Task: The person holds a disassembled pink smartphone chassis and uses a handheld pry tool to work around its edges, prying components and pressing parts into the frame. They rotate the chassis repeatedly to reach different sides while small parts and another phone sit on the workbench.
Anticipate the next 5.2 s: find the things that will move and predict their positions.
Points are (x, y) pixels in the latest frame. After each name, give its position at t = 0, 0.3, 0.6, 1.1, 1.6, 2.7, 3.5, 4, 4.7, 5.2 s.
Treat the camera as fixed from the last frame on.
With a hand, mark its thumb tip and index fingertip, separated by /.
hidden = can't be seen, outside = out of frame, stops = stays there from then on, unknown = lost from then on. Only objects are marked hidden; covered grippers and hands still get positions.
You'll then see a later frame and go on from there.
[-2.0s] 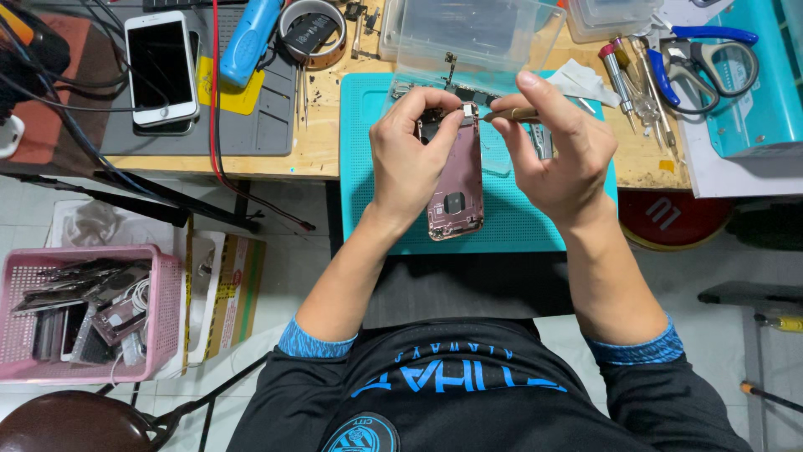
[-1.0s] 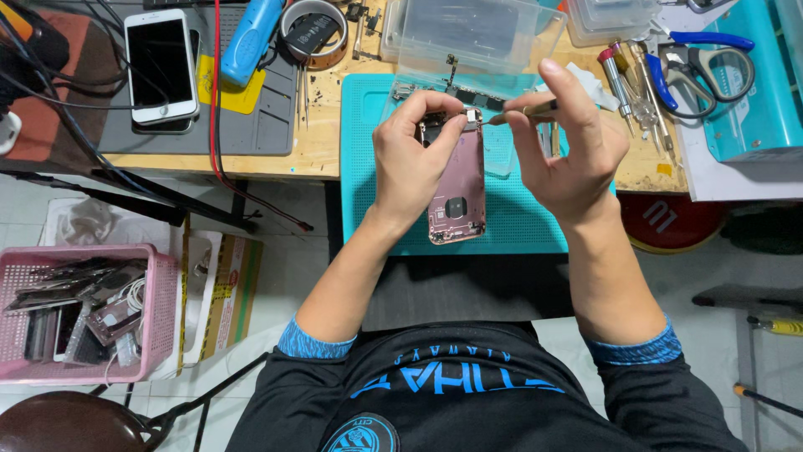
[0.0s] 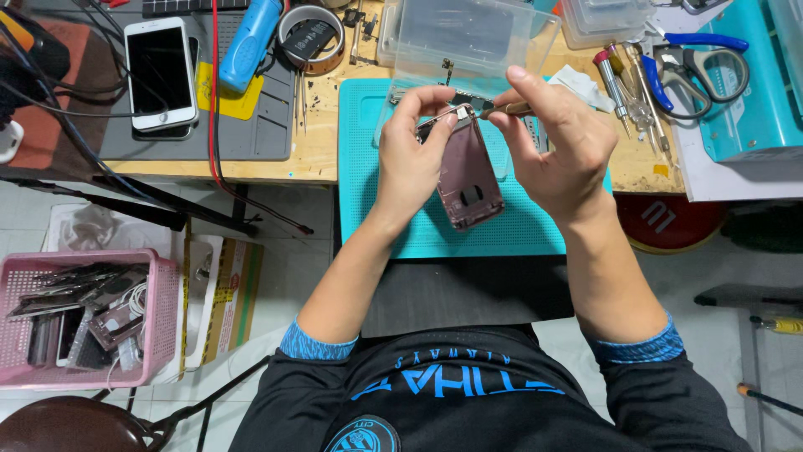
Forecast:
pink smartphone chassis: (462, 168) (473, 172) (476, 167) (486, 146) (493, 133) (479, 121) (482, 120) (471, 118) (480, 120) (437, 171)
brass-colored precision screwdriver: (512, 109) (503, 98) (494, 90) (476, 82) (485, 93) (465, 74) (461, 66) (448, 66) (577, 23) (509, 82)
left hand: (454, 115)/(450, 95) (450, 114)/(460, 97) (447, 110)/(453, 91) (443, 117)/(446, 92) (456, 117)/(458, 89) (443, 105)/(440, 80) (440, 109)/(439, 81) (429, 104)/(427, 76) (428, 104)/(426, 70) (455, 128)/(432, 61)
right hand: (493, 107)/(516, 68) (489, 99)/(501, 57) (482, 90)/(486, 51) (472, 83)/(471, 40) (474, 91)/(490, 51) (465, 81)/(476, 21) (461, 77)/(462, 21) (453, 67)/(461, 16) (556, 30)/(581, 0) (476, 99)/(473, 89)

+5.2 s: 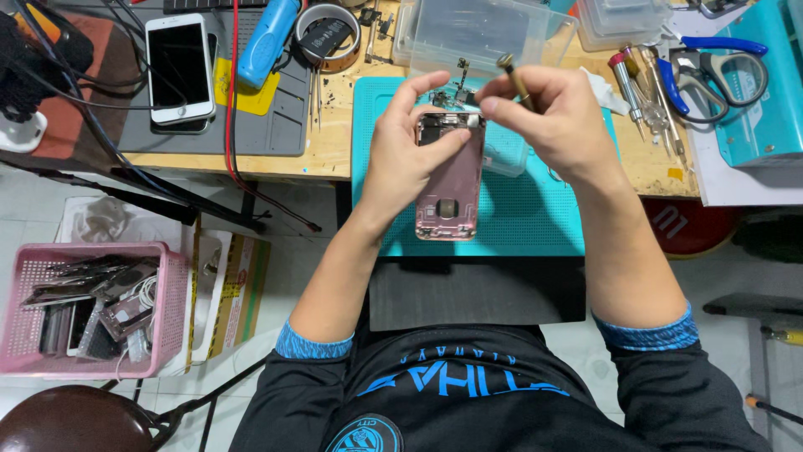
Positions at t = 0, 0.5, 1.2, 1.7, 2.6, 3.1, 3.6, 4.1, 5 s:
pink smartphone chassis: (449, 176) (449, 138) (422, 77) (420, 84) (418, 85) (387, 73) (373, 80) (373, 86) (408, 98)
brass-colored precision screwdriver: (522, 92) (519, 91) (513, 93) (523, 88) (520, 89) (573, 80) (532, 86) (533, 89) (546, 89)
left hand: (468, 134)/(447, 69) (461, 124)/(421, 47) (468, 93)/(468, 83) (467, 109)/(469, 97) (468, 110)/(471, 99) (440, 91)/(440, 91) (426, 100)/(425, 97) (423, 105)/(423, 101) (458, 124)/(461, 116)
right hand: (489, 107)/(487, 97) (492, 105)/(489, 102) (484, 99)/(485, 107) (486, 103)/(494, 100) (487, 103)/(497, 107) (595, 52)/(559, 78) (512, 96)/(524, 86) (515, 97)/(526, 88) (524, 95)/(548, 83)

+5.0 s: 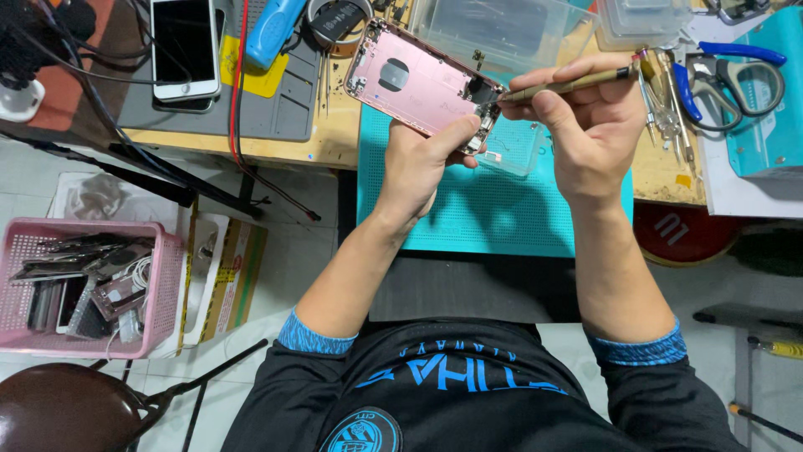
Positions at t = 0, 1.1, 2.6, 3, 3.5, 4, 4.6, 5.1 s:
right hand: (543, 92)/(567, 81) (540, 101)/(563, 89) (539, 107)/(560, 97) (537, 104)/(560, 95) unknown

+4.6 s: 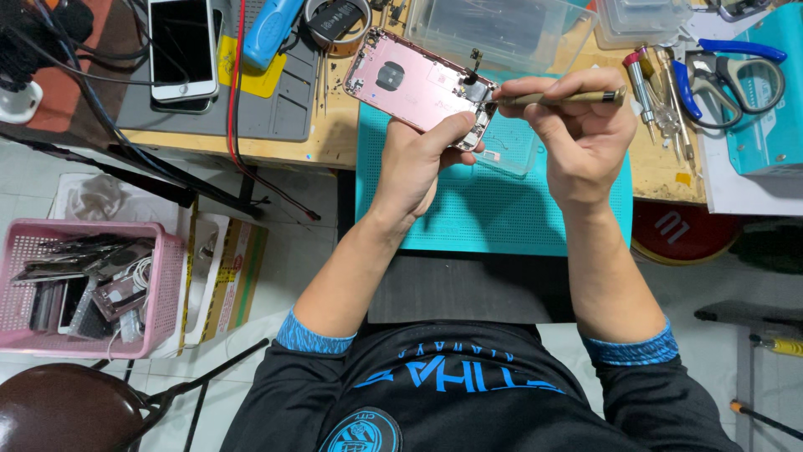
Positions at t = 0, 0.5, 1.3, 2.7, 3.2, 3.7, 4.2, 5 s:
pink smartphone chassis: (420, 90) (420, 90) hidden (425, 98) (430, 110) (438, 112) (448, 117) (432, 107)
brass-colored precision screwdriver: (556, 98) (556, 98) (556, 100) (518, 122) (511, 119) (523, 114) (534, 113) (535, 105)
right hand: (536, 105)/(556, 98) (534, 105)/(553, 100) (537, 104)/(557, 99) (503, 115)/(517, 111) (501, 119)/(513, 100) (513, 117)/(523, 97) (518, 107)/(531, 93) (514, 104)/(527, 103)

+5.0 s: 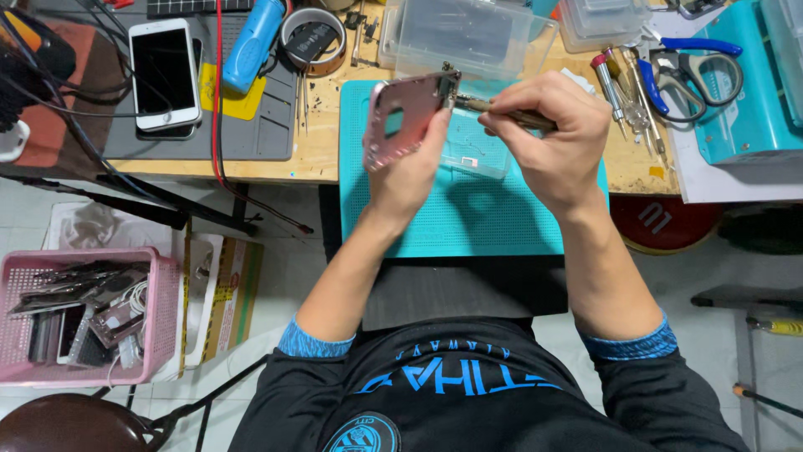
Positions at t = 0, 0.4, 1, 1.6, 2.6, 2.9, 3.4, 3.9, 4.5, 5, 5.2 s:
pink smartphone chassis: (409, 119) (364, 97) (367, 98) (368, 102) (382, 110) (380, 103) (389, 96) stops
brass-colored precision screwdriver: (507, 113) (494, 134) (489, 138) (491, 138) (485, 135) (489, 129) (494, 117) (496, 94) (490, 87) stops
left hand: (442, 110)/(431, 98) (417, 103)/(424, 94) (419, 104)/(428, 98) (419, 105)/(425, 95) (423, 105)/(425, 100) (422, 99)/(422, 92) (428, 94)/(428, 85) (434, 93)/(435, 83) (437, 96)/(437, 86) stops
right hand: (487, 112)/(499, 112) (471, 137)/(481, 125) (466, 140)/(477, 131) (466, 138)/(477, 132) (455, 135)/(461, 128) (462, 133)/(474, 122) (468, 114)/(490, 109) (455, 95)/(509, 56) (460, 99)/(508, 38) (460, 103)/(512, 39) (462, 103)/(515, 33)

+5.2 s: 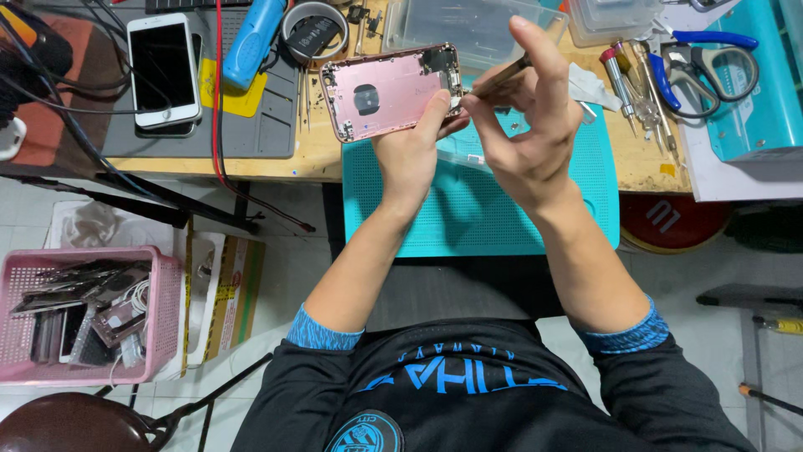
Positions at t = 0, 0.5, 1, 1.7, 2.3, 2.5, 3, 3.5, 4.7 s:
pink smartphone chassis: (393, 92) (393, 94) (389, 94) (362, 89) (385, 84) (374, 87) (358, 92) (351, 93) (369, 89)
brass-colored precision screwdriver: (497, 79) (497, 85) (533, 81) (575, 73) (528, 81) (517, 81) (532, 80) (535, 81) (550, 102)
left hand: (442, 94)/(442, 84) (441, 95)/(443, 84) (438, 95)/(443, 86) (416, 98)/(416, 88) (441, 102)/(437, 98) (434, 99)/(432, 101) (409, 98)/(414, 99) (394, 100)/(402, 103) (393, 104)/(402, 94)
right hand: (465, 101)/(521, 28) (464, 104)/(529, 34) (501, 96)/(562, 35) (560, 77)/(557, 78) (513, 89)/(516, 90) (505, 91)/(507, 92) (530, 74)/(530, 75) (517, 84)/(522, 81) (542, 96)/(543, 97)

